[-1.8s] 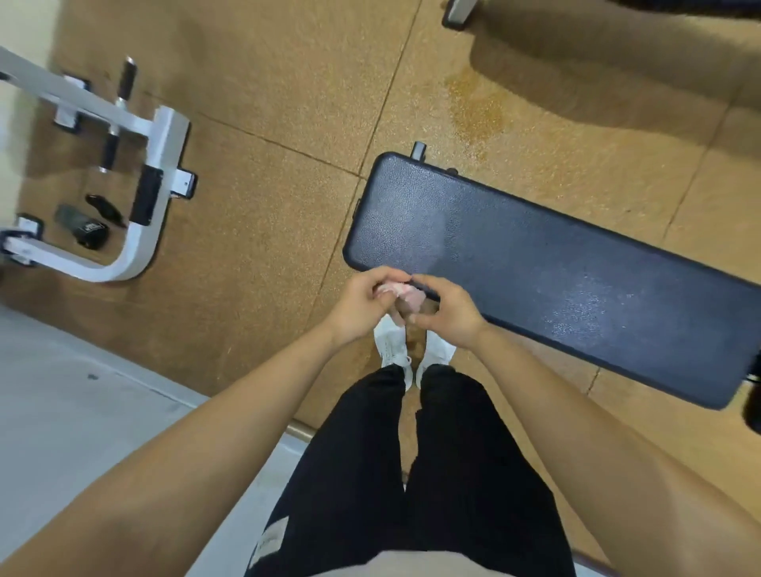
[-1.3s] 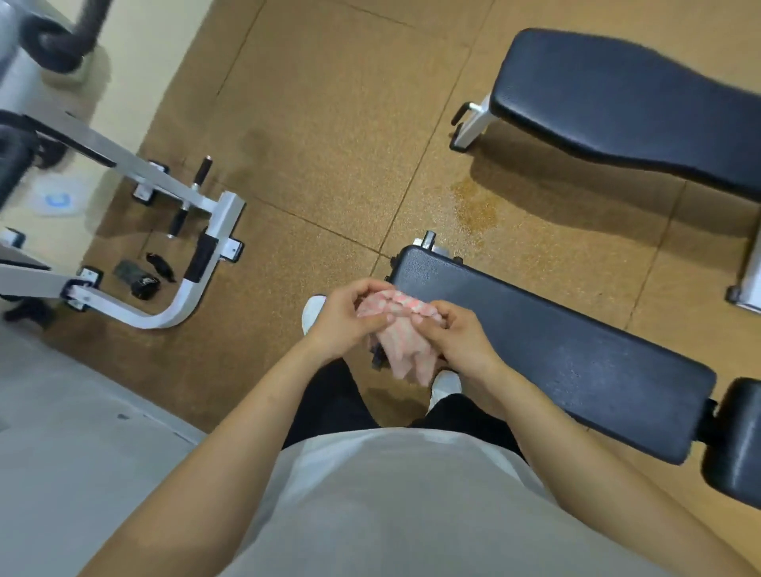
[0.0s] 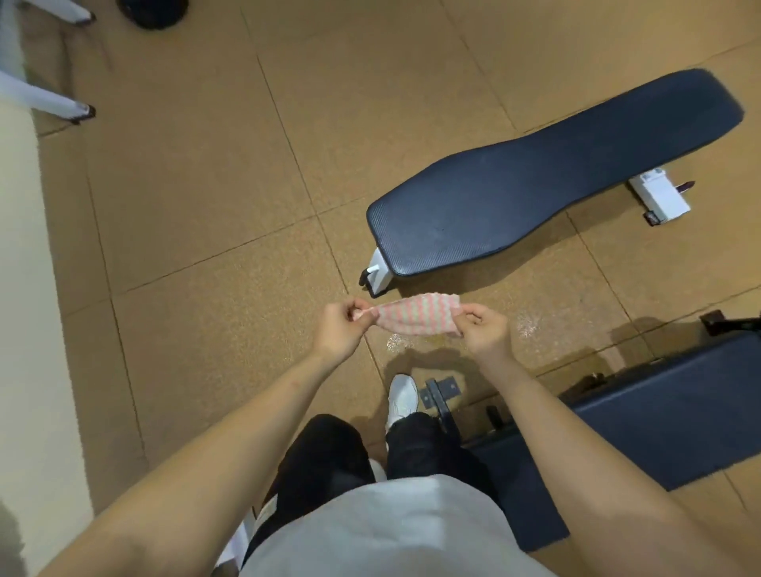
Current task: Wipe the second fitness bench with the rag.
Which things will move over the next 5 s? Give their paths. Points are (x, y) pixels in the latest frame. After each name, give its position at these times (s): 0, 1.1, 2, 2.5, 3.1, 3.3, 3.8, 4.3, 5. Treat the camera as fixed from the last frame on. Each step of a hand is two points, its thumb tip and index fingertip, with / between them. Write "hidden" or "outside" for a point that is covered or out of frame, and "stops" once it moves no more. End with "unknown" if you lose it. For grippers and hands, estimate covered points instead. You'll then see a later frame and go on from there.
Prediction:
pink and white striped rag: (416, 314) (414, 235) (414, 198) (440, 232) (449, 183) (455, 192) (467, 219) (482, 172) (503, 184)
left hand: (373, 314)/(372, 316) (422, 239)/(425, 225) (428, 204)/(426, 182) (459, 251)/(463, 227) (468, 191)/(463, 167) (477, 204)/(471, 180) (481, 246)/(487, 214) (504, 186)/(497, 162) (526, 203)/(526, 180)
right hand: (455, 315)/(452, 315) (450, 255)/(461, 243) (452, 250)/(468, 238) (487, 250)/(493, 244) (500, 235)/(518, 223) (505, 239)/(516, 223) (507, 242)/(516, 227) (523, 231)/(529, 222) (552, 206)/(569, 195)

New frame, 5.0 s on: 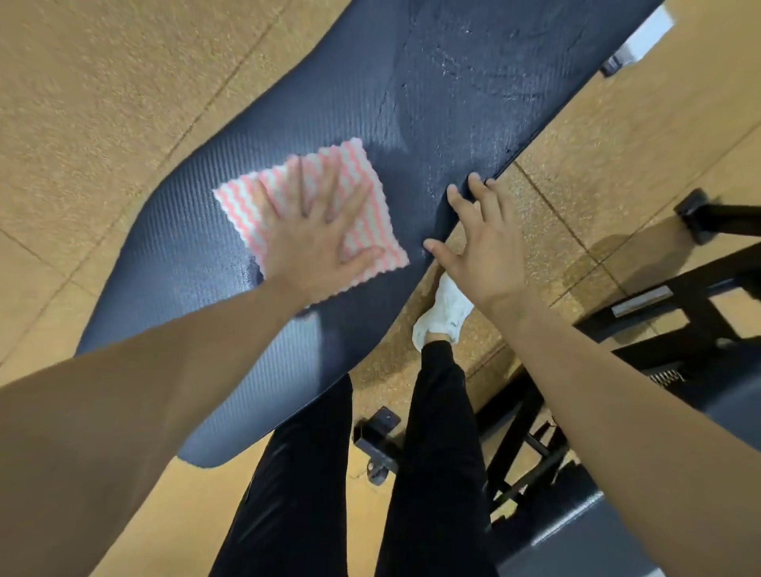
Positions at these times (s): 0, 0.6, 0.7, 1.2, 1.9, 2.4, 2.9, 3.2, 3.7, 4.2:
pink and white striped rag: (313, 220) (357, 200) (374, 226) (352, 94) (436, 144) outside (519, 58) (511, 37) outside outside
left hand: (378, 249)/(361, 182) (422, 221)/(399, 157) (439, 250)/(420, 187) (415, 92)/(380, 21) (493, 167)/(481, 106) outside (576, 117)/(581, 32) (574, 66)/outside outside outside
right hand: (431, 236)/(460, 189) (443, 237)/(457, 191) (462, 231)/(459, 192) (497, 154)/(531, 96) (579, 91)/(600, 41) (595, 59)/outside (611, 72)/outside (623, 61)/outside (661, 18)/outside outside

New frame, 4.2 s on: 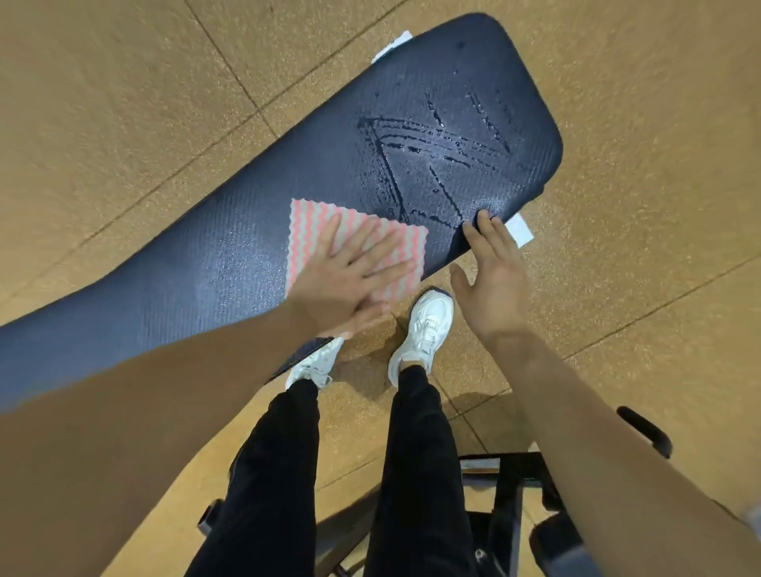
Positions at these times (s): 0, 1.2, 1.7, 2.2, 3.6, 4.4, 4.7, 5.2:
pink and white striped rag: (353, 258) (438, 197) (466, 92) (476, 205) (467, 96) (420, 82) (418, 83) (334, 127)
left hand: (391, 304)/(408, 257) (362, 225)/(326, 163) (391, 234)/(329, 152) (391, 239)/(329, 158) (382, 243)/(332, 157) (390, 79)/(376, 43) (408, 64)/(396, 41) (314, 132)/(303, 125)
right hand: (457, 264)/(471, 224) (394, 200)/(417, 144) (421, 80)/(440, 22) (440, 232)/(463, 179) (452, 73)/(498, 15) (435, 80)/(425, 37) (423, 69)/(422, 41) (341, 89)/(324, 61)

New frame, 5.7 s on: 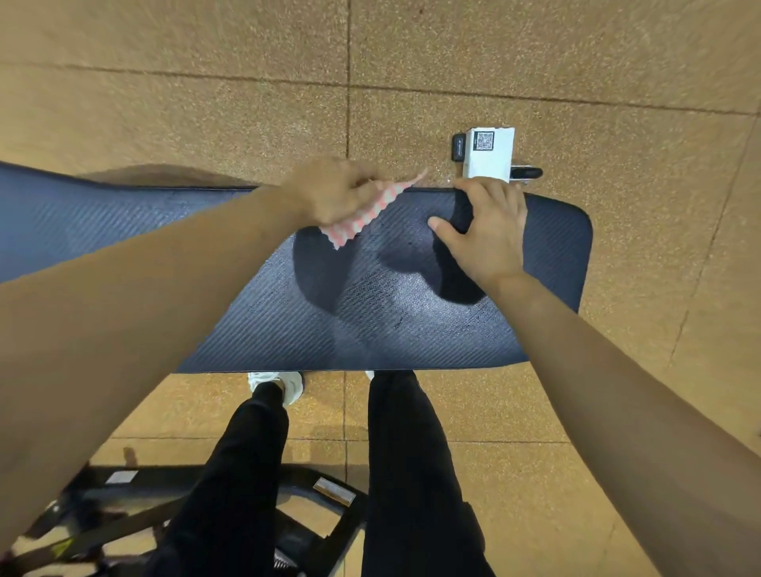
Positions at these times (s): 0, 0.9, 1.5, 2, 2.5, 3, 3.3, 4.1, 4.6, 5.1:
pink and white striped rag: (363, 212) (198, 206) (150, 195) (96, 206) outside outside outside outside outside outside
left hand: (385, 182)/(376, 181) (196, 213)/(199, 176) (144, 210)/(142, 177) (1, 226)/outside outside outside outside outside outside outside
right hand: (434, 217)/(458, 185) (271, 266)/(319, 204) (205, 228)/(231, 190) (73, 196)/(95, 185) outside outside outside outside outside outside

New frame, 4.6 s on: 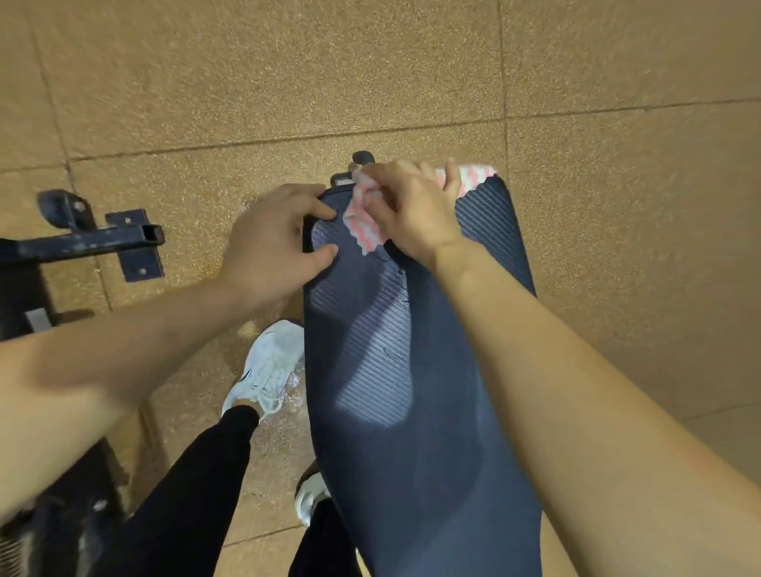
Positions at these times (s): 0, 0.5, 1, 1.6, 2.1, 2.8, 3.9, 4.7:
pink and white striped rag: (386, 205) (350, 231) (339, 249) (335, 376) (346, 481) (366, 535) outside outside
left hand: (332, 250)/(332, 219) (294, 198)/(299, 176) (343, 264)/(305, 197) (349, 403)/(314, 342) (357, 502)/(328, 450) (385, 570)/(368, 517) outside outside
right hand: (369, 189)/(361, 179) (334, 273)/(310, 231) (373, 342)/(396, 291) (388, 444)/(401, 394) outside/(415, 526) outside/(426, 529) outside outside

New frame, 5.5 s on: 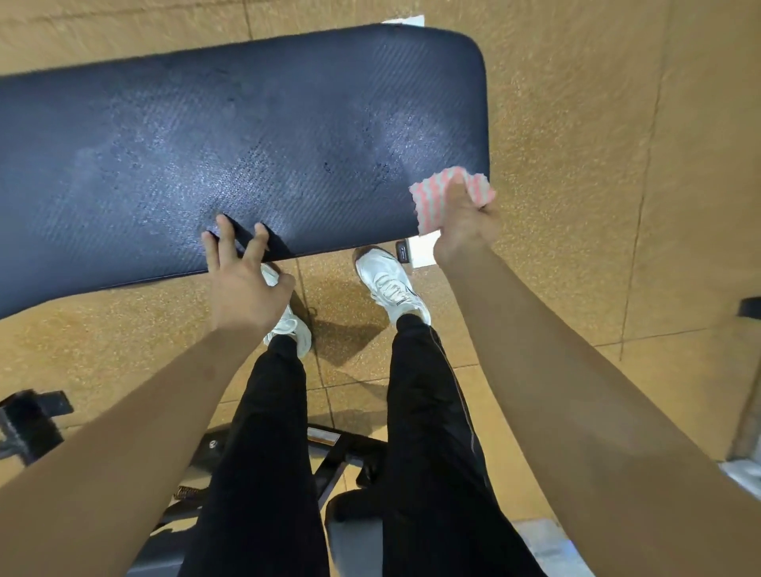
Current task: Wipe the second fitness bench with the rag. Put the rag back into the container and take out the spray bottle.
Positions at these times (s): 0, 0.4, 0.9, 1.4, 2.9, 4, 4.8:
pink and white striped rag: (446, 198) (444, 140) (393, 98) (275, 195) (198, 425) outside outside
left hand: (283, 273)/(257, 227) (291, 277)/(260, 235) (288, 277)/(255, 225) (209, 274)/(181, 229) (170, 469)/(166, 372) outside outside
right hand: (452, 178)/(460, 187) (435, 124)/(484, 96) (331, 157)/(353, 80) (267, 266)/(243, 211) (199, 480)/(181, 374) outside outside

